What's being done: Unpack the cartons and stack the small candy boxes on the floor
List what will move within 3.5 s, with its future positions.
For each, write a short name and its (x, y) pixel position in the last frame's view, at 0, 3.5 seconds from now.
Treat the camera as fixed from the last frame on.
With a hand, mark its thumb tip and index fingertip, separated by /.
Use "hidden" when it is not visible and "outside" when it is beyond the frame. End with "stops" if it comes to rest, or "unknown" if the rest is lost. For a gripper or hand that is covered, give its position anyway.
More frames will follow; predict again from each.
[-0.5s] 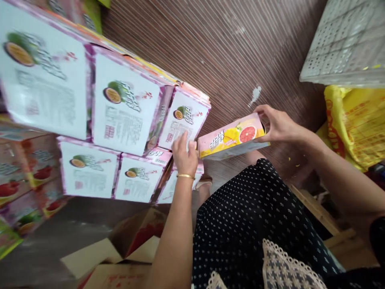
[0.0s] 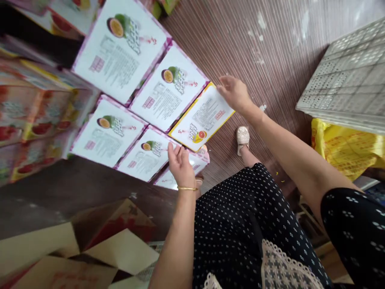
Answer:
yellow grapefruit candy box: (202, 117) (214, 113)
purple passion fruit candy box: (177, 173) (165, 160)
left hand: (184, 150)/(171, 143) (137, 166)/(156, 159)
right hand: (217, 87)/(220, 81) (218, 119)/(201, 122)

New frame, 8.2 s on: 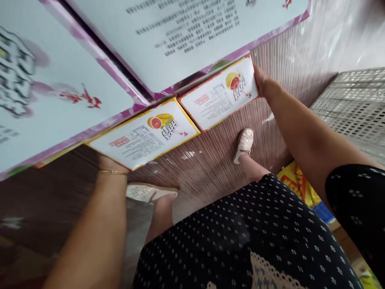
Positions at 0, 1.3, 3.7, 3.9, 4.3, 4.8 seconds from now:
yellow grapefruit candy box: (144, 134) outside hidden hidden hidden hidden
green guava candy box stack: hidden (283, 130) outside outside outside outside

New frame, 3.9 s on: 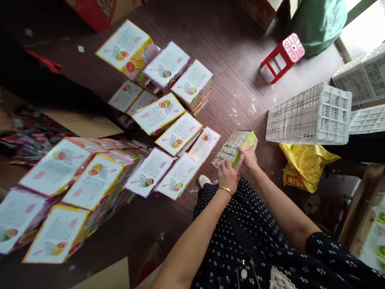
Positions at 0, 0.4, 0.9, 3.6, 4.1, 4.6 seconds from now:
green guava candy box stack: (236, 149) (211, 141) (202, 145) hidden hidden hidden
left hand: (237, 171)/(241, 156) (204, 145)/(202, 137) (175, 133)/(167, 132) unknown
right hand: (237, 146)/(256, 142) (225, 128)/(233, 122) (210, 133)/(214, 128) outside outside outside

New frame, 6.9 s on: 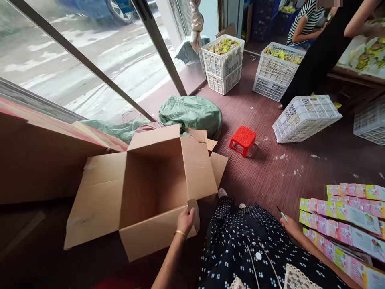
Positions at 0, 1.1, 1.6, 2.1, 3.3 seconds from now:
small box cutter blade: (282, 214) (210, 124) (189, 136) (194, 110) (199, 102)
open empty cardboard carton: (153, 186) (156, 196) stops
torn cardboard scrap: hidden (190, 144) (210, 143) (202, 131) (205, 110)
green woven sack: (191, 115) (191, 115) (187, 115) (180, 113) (184, 90)
left hand: (192, 207)/(194, 212) (187, 142)/(190, 151) (206, 142)/(212, 147) (197, 130)/(203, 136) (203, 111)/(205, 113)
right hand: (282, 217)/(281, 223) (211, 125)/(210, 128) (192, 139)/(191, 139) (191, 112)/(192, 114) (201, 109)/(200, 117)

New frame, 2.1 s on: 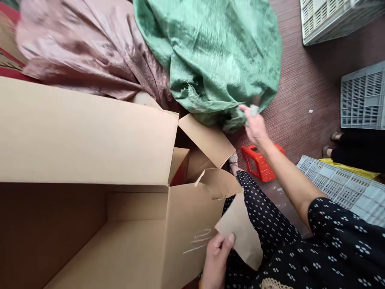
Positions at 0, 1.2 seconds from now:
small box cutter blade: (252, 112) (307, 277)
torn cardboard scrap: (242, 229) (272, 129)
green woven sack: (211, 56) (259, 86)
left hand: (234, 234)/(235, 238) (267, 132)/(266, 134)
right hand: (242, 108)/(237, 106) outside

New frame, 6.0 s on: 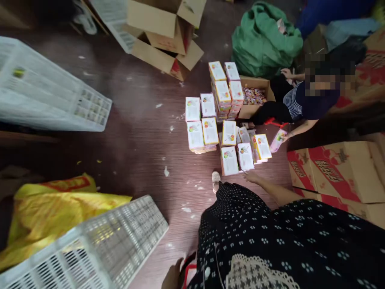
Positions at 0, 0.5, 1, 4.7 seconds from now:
small box cutter blade: hidden (234, 151) (223, 157) (202, 123)

